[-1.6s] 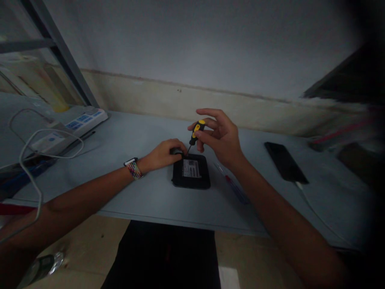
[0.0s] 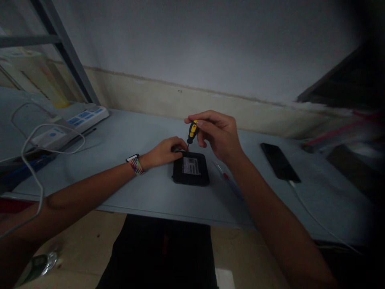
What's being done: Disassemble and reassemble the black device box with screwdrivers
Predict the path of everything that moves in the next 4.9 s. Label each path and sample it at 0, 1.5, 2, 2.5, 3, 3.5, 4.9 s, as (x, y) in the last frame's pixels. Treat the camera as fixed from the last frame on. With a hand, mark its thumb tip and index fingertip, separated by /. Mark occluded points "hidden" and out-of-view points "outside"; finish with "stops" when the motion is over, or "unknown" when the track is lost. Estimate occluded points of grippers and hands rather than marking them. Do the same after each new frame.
right hand: (194, 119)/(190, 119) (196, 119)/(196, 123) (194, 122)/(199, 125) (197, 122)/(197, 124) (194, 124)/(196, 126) (197, 124)/(199, 124) (193, 123)/(189, 120)

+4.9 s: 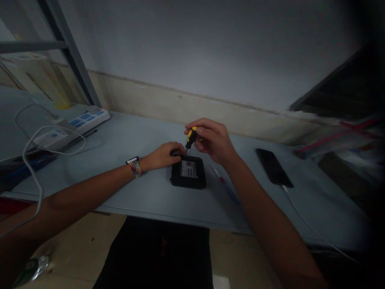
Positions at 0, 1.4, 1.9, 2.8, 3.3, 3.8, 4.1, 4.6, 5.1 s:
black and yellow screwdriver: (190, 140) (206, 140) stops
black device box with white label: (188, 172) (188, 163) stops
left hand: (180, 158)/(185, 156) (187, 176)/(193, 151) (168, 133)/(163, 137) stops
right hand: (192, 128)/(188, 126) (207, 144)/(209, 139) (205, 144)/(205, 142) (205, 144)/(205, 139) (205, 144)/(204, 141) (205, 144)/(205, 140) (205, 144)/(204, 140) (205, 144)/(206, 140) (206, 144)/(208, 143)

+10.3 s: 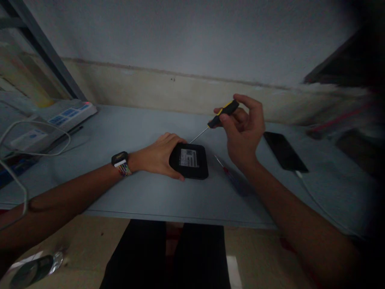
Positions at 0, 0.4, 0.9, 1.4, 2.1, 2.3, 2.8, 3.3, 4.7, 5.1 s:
black and yellow screwdriver: (217, 120) (210, 125) (192, 131) (189, 132) (190, 133) (190, 132) stops
right hand: (222, 115)/(233, 97) (208, 125)/(220, 105) (197, 127)/(190, 113) (189, 118)/(187, 115) (186, 119)/(193, 116) (192, 118)/(190, 116) (186, 115)/(195, 116) (190, 118)/(191, 111) (192, 107)/(189, 109) (189, 114)/(194, 113)

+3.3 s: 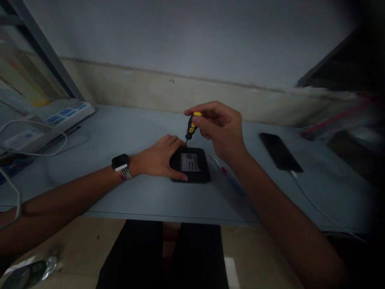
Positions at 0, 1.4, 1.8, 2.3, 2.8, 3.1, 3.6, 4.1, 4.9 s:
right hand: (189, 118)/(190, 111) (191, 107)/(188, 110) (189, 114)/(193, 113) (185, 117)/(194, 110) (196, 115)/(184, 109) (185, 121)/(189, 111) (196, 114)/(184, 110) (200, 110)/(188, 107) (187, 121)/(190, 112)

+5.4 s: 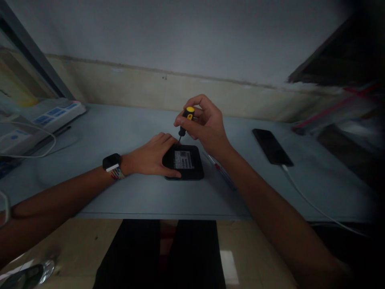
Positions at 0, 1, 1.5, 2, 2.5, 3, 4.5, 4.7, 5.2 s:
black and yellow screwdriver: (183, 128) (183, 128) (185, 127) (183, 127) (185, 126) (188, 124) (195, 120) (197, 119) (206, 134)
left hand: (182, 179)/(182, 150) (182, 179)/(181, 151) (182, 179)/(181, 150) (183, 179)/(181, 150) (182, 178)/(180, 151) (182, 176)/(180, 151) (149, 131)/(146, 132) (150, 129)/(146, 129) (184, 164)/(186, 149)
right hand: (172, 120)/(185, 110) (174, 118)/(183, 112) (179, 115)/(178, 106) (182, 116)/(175, 107) (186, 112)/(174, 105) (188, 110)/(180, 102) (200, 99)/(194, 95) (203, 98)/(195, 92) (211, 112)/(199, 108)

